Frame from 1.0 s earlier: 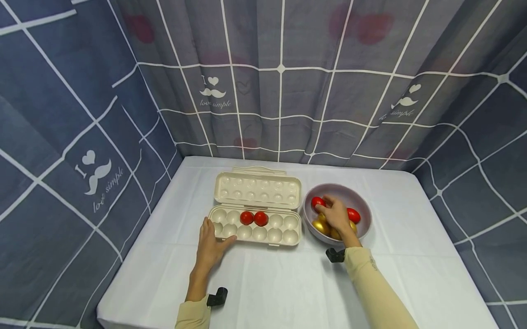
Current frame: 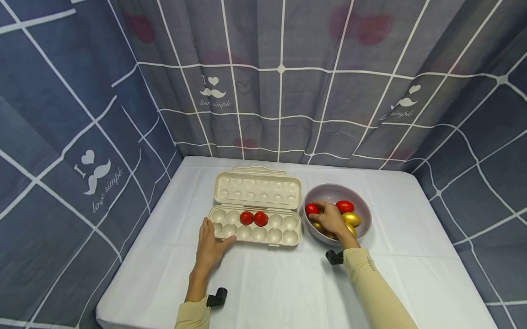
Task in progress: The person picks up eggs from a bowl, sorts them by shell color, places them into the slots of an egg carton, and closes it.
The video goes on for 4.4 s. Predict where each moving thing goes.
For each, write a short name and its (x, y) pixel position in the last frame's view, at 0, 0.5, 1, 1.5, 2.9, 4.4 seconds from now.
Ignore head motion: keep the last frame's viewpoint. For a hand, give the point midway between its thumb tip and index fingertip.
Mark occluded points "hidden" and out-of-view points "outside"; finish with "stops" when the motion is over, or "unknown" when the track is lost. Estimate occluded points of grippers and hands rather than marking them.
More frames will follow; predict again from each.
red egg: (312, 209) (312, 209) (315, 204) (316, 203) (304, 202) (278, 216)
right hand: (310, 211) (311, 209) (314, 205) (316, 203) (303, 203) (275, 217)

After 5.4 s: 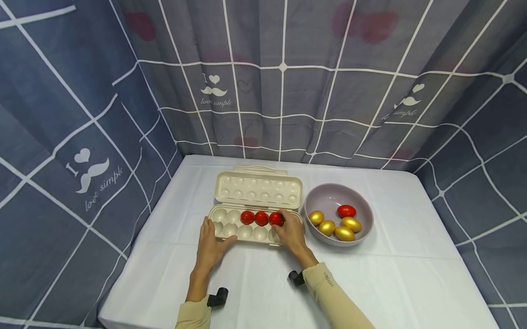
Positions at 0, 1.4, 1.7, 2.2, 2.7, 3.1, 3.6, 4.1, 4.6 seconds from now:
right hand: (273, 221) (277, 216) (280, 215) (287, 211) (301, 207) (309, 205) (323, 203) (337, 202) (341, 204)

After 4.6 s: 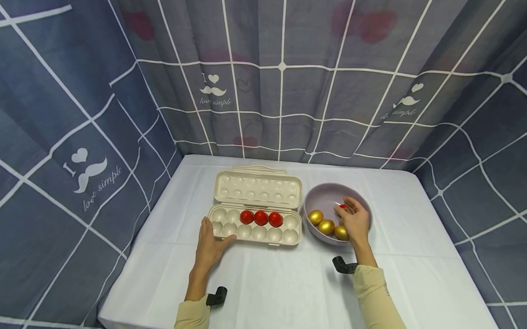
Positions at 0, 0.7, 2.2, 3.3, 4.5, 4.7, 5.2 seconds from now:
red egg: (345, 209) (344, 208) (330, 207) (315, 206) (312, 210) (312, 209) (316, 205)
right hand: (340, 203) (342, 204) (333, 204) (318, 206) (311, 212) (312, 211) (316, 206)

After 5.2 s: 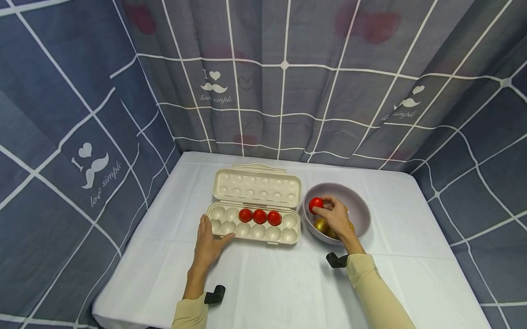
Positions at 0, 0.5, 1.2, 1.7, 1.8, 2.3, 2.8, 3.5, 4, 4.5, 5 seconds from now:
red egg: (316, 205) (314, 202) (298, 204) (286, 209) (285, 211) (286, 213) (287, 214) stops
right hand: (316, 205) (313, 202) (296, 204) (284, 210) (283, 212) stops

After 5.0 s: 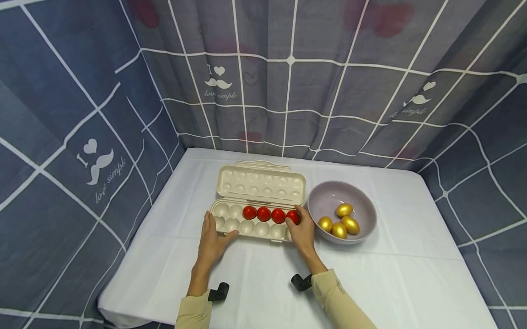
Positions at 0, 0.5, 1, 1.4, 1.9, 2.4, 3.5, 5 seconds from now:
golden egg: (325, 224) (325, 224) (325, 224) (325, 224) (325, 224) (325, 224) (321, 220) (318, 212)
right hand: (290, 213) (290, 215) (304, 215) (323, 212) (336, 211) (331, 214) (317, 211) (316, 211)

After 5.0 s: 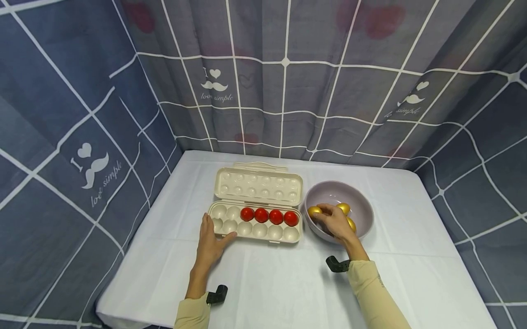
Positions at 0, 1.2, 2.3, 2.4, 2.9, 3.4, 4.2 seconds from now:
golden egg: (315, 212) (314, 207) (310, 206) (306, 208) (284, 215) (263, 223) (245, 229)
right hand: (313, 212) (317, 206) (311, 208) (308, 209) (285, 217) (261, 226) (243, 228)

